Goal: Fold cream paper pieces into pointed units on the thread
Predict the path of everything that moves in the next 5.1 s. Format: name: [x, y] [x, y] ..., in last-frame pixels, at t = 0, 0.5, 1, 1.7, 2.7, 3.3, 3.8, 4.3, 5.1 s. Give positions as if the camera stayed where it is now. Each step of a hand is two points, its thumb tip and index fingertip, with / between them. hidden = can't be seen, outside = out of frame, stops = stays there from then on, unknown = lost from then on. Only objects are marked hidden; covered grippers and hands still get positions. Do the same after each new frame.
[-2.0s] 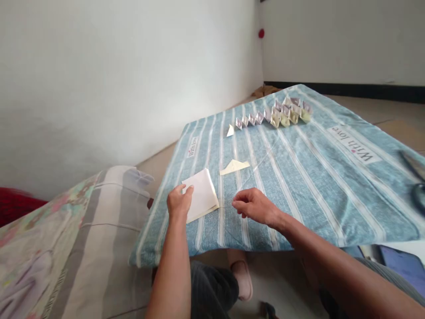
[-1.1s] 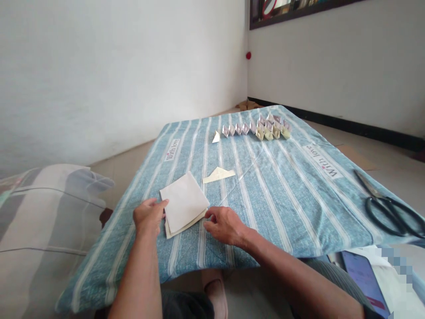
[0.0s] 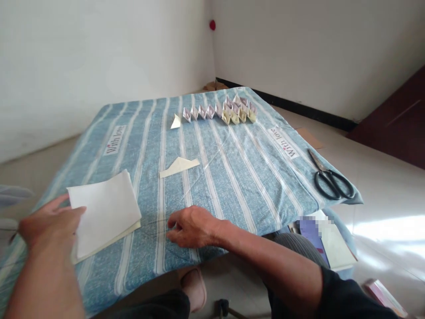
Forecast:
folded cream paper piece: [179, 166] [179, 166] [182, 166] [184, 172] [181, 174] [197, 179] [193, 179] [192, 179] [190, 181]
left hand: [81, 207]/[67, 198] [172, 176]/[164, 162] [178, 174]/[174, 169] [180, 182]/[178, 175] [178, 177]/[184, 179] [193, 190]/[196, 190] [191, 189]/[194, 191] [190, 189]/[195, 190] [195, 192]/[197, 193]
right hand: [170, 236]/[169, 234] [167, 239]/[172, 236] [175, 238]/[176, 235] [179, 240]/[176, 247] [194, 200]/[192, 206] [191, 180]/[197, 193] [190, 182]/[192, 192] [190, 183]/[192, 193] [187, 184]/[191, 195]

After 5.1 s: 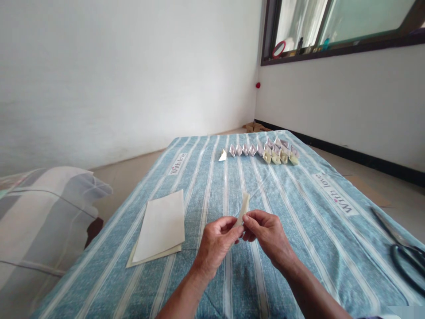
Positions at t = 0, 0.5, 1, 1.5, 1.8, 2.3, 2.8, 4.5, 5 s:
left hand: [246, 225]/[245, 226] [243, 219]/[246, 227] [246, 225]/[246, 231] [245, 224]/[247, 230] [245, 224]/[247, 229] [244, 224]/[246, 224] [240, 224]/[239, 220] [228, 156]/[224, 155] [225, 157]/[223, 152]

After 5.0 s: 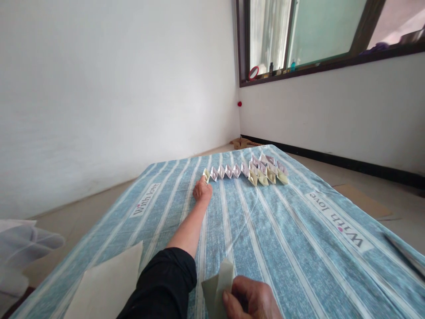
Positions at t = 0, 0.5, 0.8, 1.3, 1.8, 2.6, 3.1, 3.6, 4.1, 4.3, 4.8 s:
folded cream paper piece: hidden [218, 289] [228, 282] [227, 288] [234, 301] [227, 318] outside outside outside [231, 318] [231, 317]
left hand: [208, 184]/[206, 179] [207, 187]/[202, 179] [207, 194]/[205, 192] [220, 292]/[215, 261] outside/[230, 276] outside/[240, 300] outside/[245, 302] outside/[247, 300] outside/[246, 298] outside/[247, 299] outside/[246, 297]

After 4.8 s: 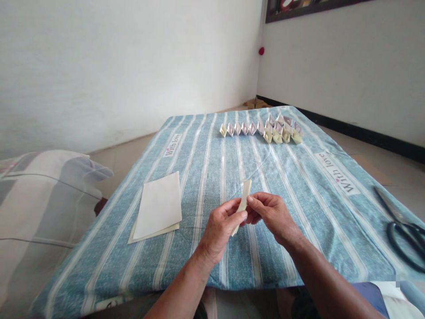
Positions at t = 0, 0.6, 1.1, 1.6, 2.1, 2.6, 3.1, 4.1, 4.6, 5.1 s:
left hand: [248, 211]/[252, 199] [248, 211]/[251, 200] [250, 213]/[250, 203] [245, 213]/[238, 208] [246, 213]/[240, 215] [248, 212]/[241, 215] [247, 211]/[240, 214] [236, 212]/[241, 219] [239, 205]/[239, 198] [234, 202]/[239, 204]
right hand: [245, 196]/[246, 210] [245, 198]/[245, 210] [246, 201]/[247, 213] [247, 204]/[247, 213] [246, 204]/[248, 215] [243, 205]/[244, 213] [244, 204]/[245, 214] [247, 207]/[246, 214] [249, 204]/[248, 211] [254, 204]/[253, 211]

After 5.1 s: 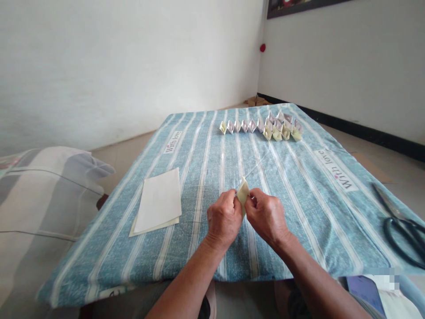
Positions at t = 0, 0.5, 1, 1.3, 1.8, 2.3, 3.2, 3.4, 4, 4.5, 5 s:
folded cream paper piece: [243, 197] [244, 197] [244, 207] [241, 211] [239, 211] [236, 207] [232, 214] [235, 219] [237, 218] [240, 216] [240, 213]
left hand: [232, 198]/[238, 199] [234, 200]/[240, 201] [236, 202]/[244, 202] [234, 206]/[245, 203] [234, 206]/[242, 206] [234, 202]/[240, 202] [236, 210]/[238, 215] [241, 212]/[239, 219] [250, 209]/[249, 215] [238, 203]/[243, 197] [232, 204]/[238, 201]
right hand: [252, 199]/[251, 206] [250, 199]/[248, 203] [250, 200]/[244, 203] [248, 204]/[244, 205] [243, 205]/[239, 200] [241, 200]/[240, 199] [243, 214]/[230, 207] [244, 219]/[229, 214] [245, 219]/[238, 223] [246, 212]/[247, 216] [246, 207]/[248, 212]

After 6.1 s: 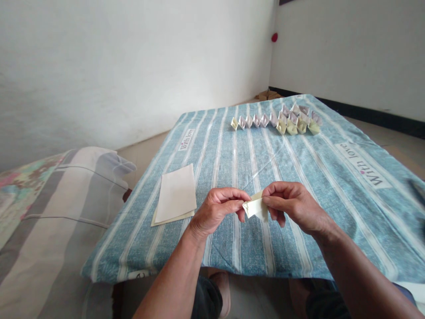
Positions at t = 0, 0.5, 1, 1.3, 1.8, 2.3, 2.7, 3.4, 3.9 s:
folded cream paper piece: [256, 206] [256, 207] [256, 208] [257, 210] [257, 213] [258, 213] [259, 214] [260, 212] [255, 215]
left hand: [245, 204]/[251, 203] [246, 208]/[252, 205] [247, 209]/[250, 207] [247, 210]/[250, 209] [250, 213]/[251, 210] [251, 215]/[253, 212] [252, 215]/[256, 213] [258, 225]/[262, 226] [253, 213]/[254, 218]
right hand: [261, 200]/[264, 204] [262, 200]/[264, 203] [262, 201]/[264, 205] [261, 203]/[264, 206] [258, 209]/[260, 211] [260, 207]/[261, 212] [261, 208]/[262, 212] [263, 212]/[264, 213] [262, 221]/[263, 210]

